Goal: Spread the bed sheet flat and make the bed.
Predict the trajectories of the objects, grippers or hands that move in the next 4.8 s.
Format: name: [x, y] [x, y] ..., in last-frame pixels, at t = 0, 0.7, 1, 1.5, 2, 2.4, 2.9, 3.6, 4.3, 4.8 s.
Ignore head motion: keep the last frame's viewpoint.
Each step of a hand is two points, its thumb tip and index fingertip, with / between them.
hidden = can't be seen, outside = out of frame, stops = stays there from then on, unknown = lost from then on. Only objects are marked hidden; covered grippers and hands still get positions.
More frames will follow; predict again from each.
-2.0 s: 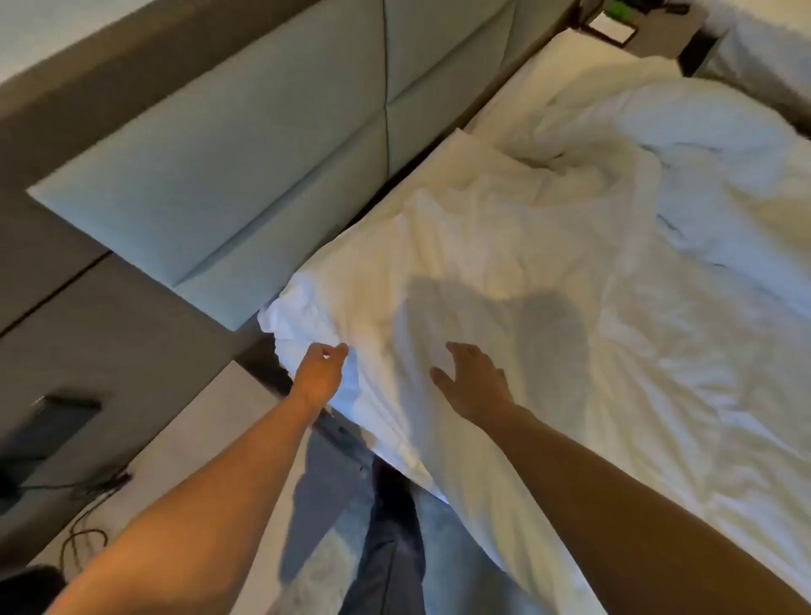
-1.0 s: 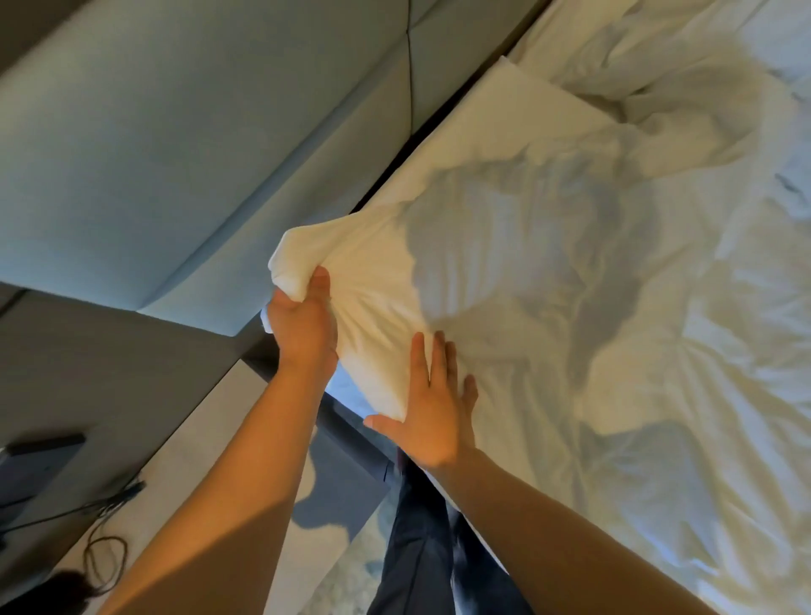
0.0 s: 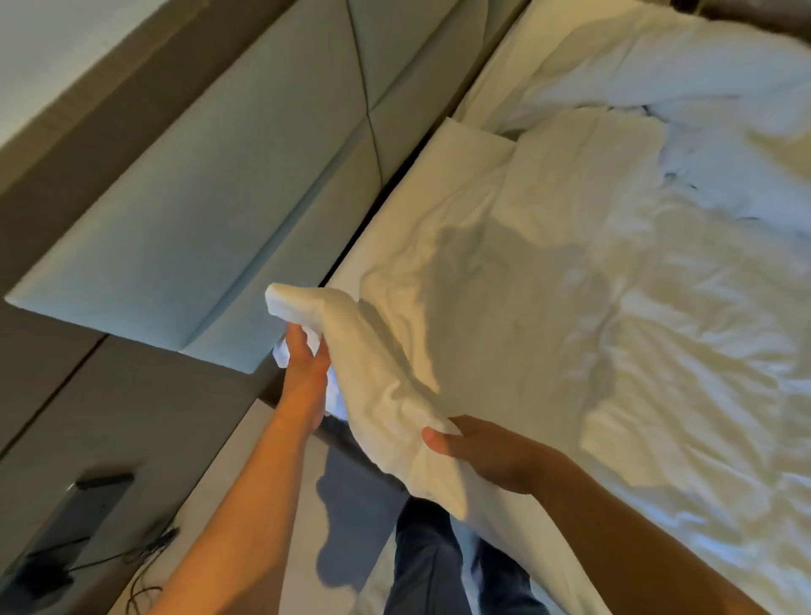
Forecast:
white duvet: [608, 292] [756, 234] [691, 238] [656, 225] [601, 226] [610, 206] [628, 220] [693, 296] [723, 238] [737, 257]
left hand: [339, 321]/[308, 297] [531, 98]/[500, 121] [501, 169]/[477, 170] [439, 229]/[435, 226] [374, 305]/[366, 304] [399, 227]/[396, 222] [422, 222]/[408, 229] [628, 301]/[633, 258] [658, 217]/[632, 214] [624, 234]/[626, 202]
right hand: [421, 429]/[411, 435] [566, 201]/[593, 214] [559, 216]/[574, 247] [570, 191]/[590, 227] [482, 228]/[513, 249] [515, 197]/[544, 225] [531, 191]/[544, 210] [700, 361]/[704, 393] outside/[804, 263] outside

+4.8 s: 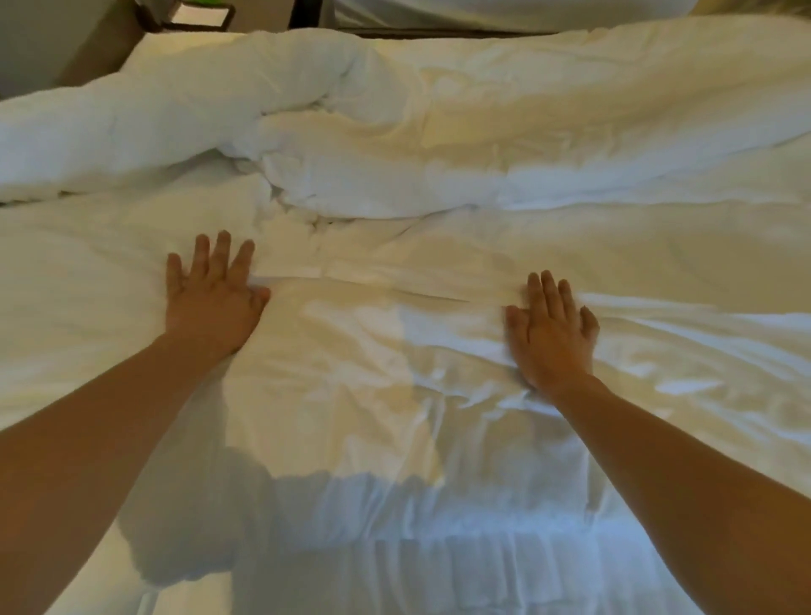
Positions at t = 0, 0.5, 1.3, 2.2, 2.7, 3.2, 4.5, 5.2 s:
white duvet: [418, 254] [502, 267] [604, 268] [720, 259] outside outside outside outside
left hand: [261, 289]/[243, 248] [366, 348]/[338, 308] [554, 365]/[523, 325] [554, 360]/[523, 334] outside outside/[802, 382] outside outside
right hand: [518, 308]/[537, 278] [600, 328]/[607, 298] outside outside outside outside outside outside

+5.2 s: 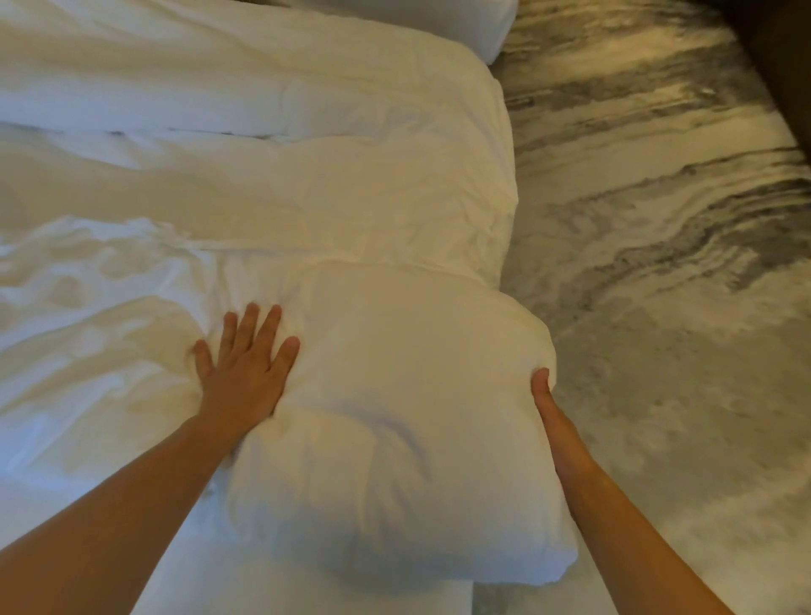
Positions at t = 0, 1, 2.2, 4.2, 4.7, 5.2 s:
white duvet: [266, 254] [239, 285] [173, 220] [355, 168] [352, 147] [364, 142]
left hand: [289, 339]/[273, 306] [327, 386]/[306, 343] [317, 361]/[308, 328] [442, 218]/[400, 224] [420, 248]/[378, 265] [415, 265]/[376, 278]
right hand: [539, 364]/[501, 384] [544, 332]/[540, 356] [378, 299]/[413, 273] [487, 128]/[482, 126] [458, 37]/[474, 48] [462, 19]/[459, 32]

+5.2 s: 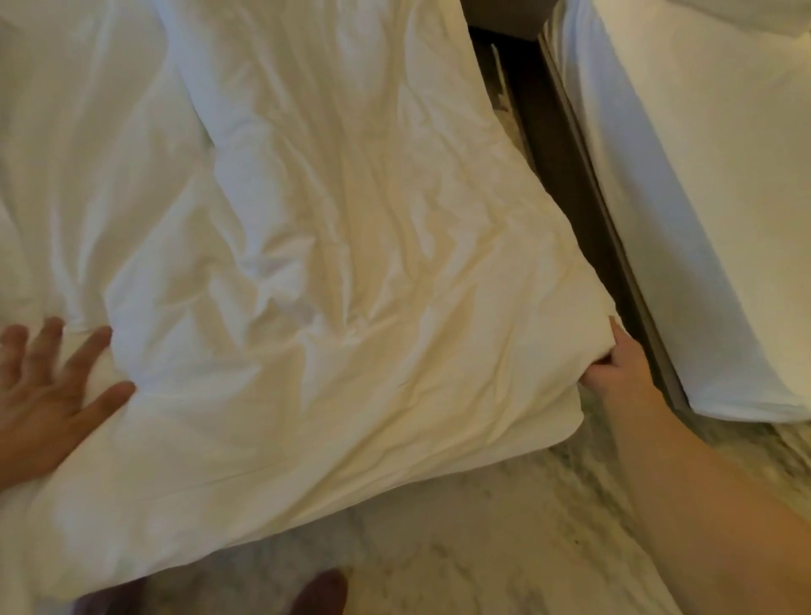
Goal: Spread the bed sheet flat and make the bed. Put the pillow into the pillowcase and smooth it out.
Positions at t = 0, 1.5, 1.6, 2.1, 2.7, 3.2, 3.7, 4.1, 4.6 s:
white duvet: [253, 241] outside outside outside outside outside outside outside outside
left hand: [133, 390]/[112, 342] outside/[3, 338] [12, 341]/[26, 338] [10, 250]/[45, 300] outside outside [19, 308]/outside [34, 315]/outside [83, 262]/[62, 219]
right hand: [597, 314]/[594, 322] [55, 526]/[121, 567] [132, 501]/[139, 570] [69, 512]/[112, 485] [54, 605]/[118, 572] outside [46, 239]/[109, 177] [111, 236]/[161, 184] [111, 211]/[142, 171]

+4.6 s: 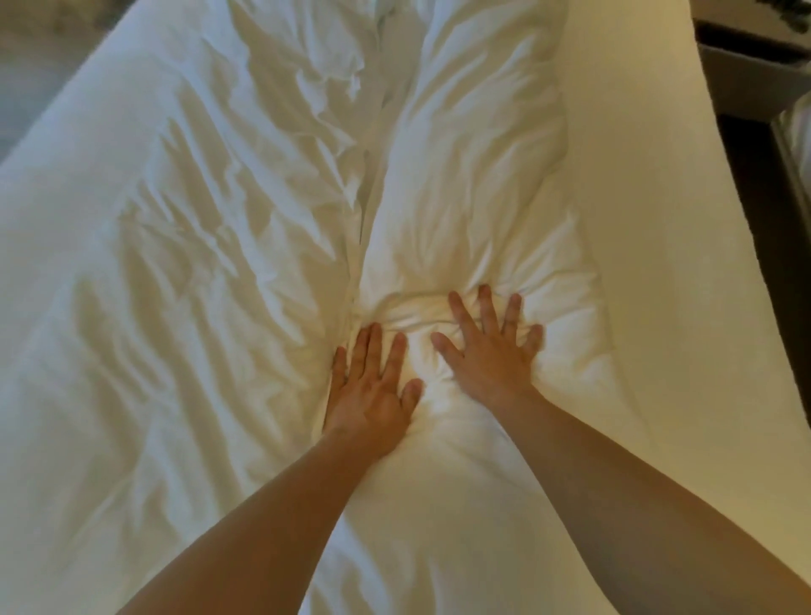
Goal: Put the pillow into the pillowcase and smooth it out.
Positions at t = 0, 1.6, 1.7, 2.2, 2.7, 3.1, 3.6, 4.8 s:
white duvet: [355, 279] [294, 69] [304, 30] [409, 48] [409, 61] [379, 23] [382, 1] outside
left hand: [416, 378]/[398, 332] [61, 167]/[71, 179] [146, 91]/[141, 96] outside outside/[467, 10] outside outside outside
right hand: [436, 333]/[457, 294] [251, 131]/[307, 165] [272, 90]/[326, 110] [390, 90]/[427, 107] [395, 105]/[431, 115] [371, 70]/[394, 92] [421, 28]/[435, 61] outside

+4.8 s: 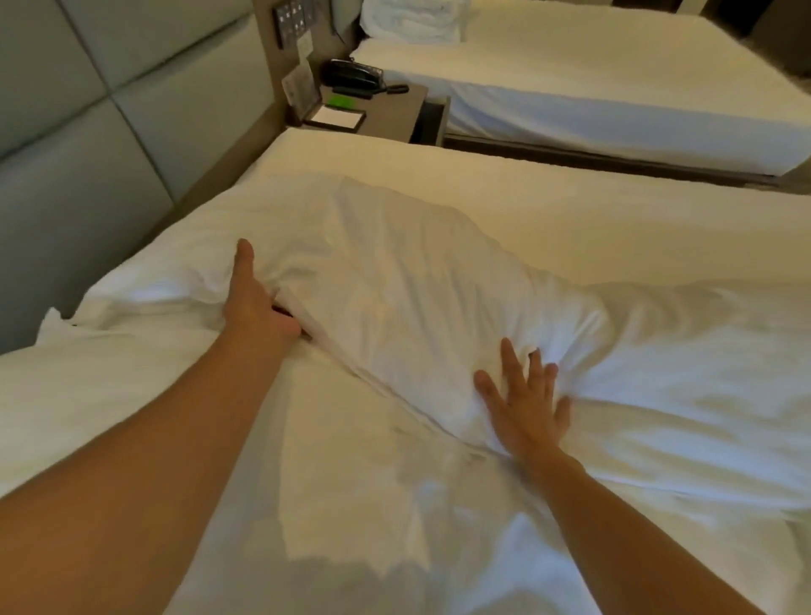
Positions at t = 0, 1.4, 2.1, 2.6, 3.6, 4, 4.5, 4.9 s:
white duvet: [431, 406] [365, 385] [358, 315] [376, 329] [336, 333] [312, 346] [322, 376] [468, 366]
left hand: [264, 233]/[285, 253] [100, 248]/[19, 229] [267, 166]/[245, 196] [267, 182]/[249, 191] [209, 187]/[187, 214] [133, 271]/[118, 315] [136, 292]/[145, 311] [230, 154]/[177, 112]
right hand: [479, 376]/[506, 341] [394, 325]/[422, 296] [405, 345]/[427, 320] [410, 344]/[429, 322] [391, 285]/[418, 263] [347, 325]/[364, 311] [345, 343]/[369, 318] [419, 342]/[397, 358]

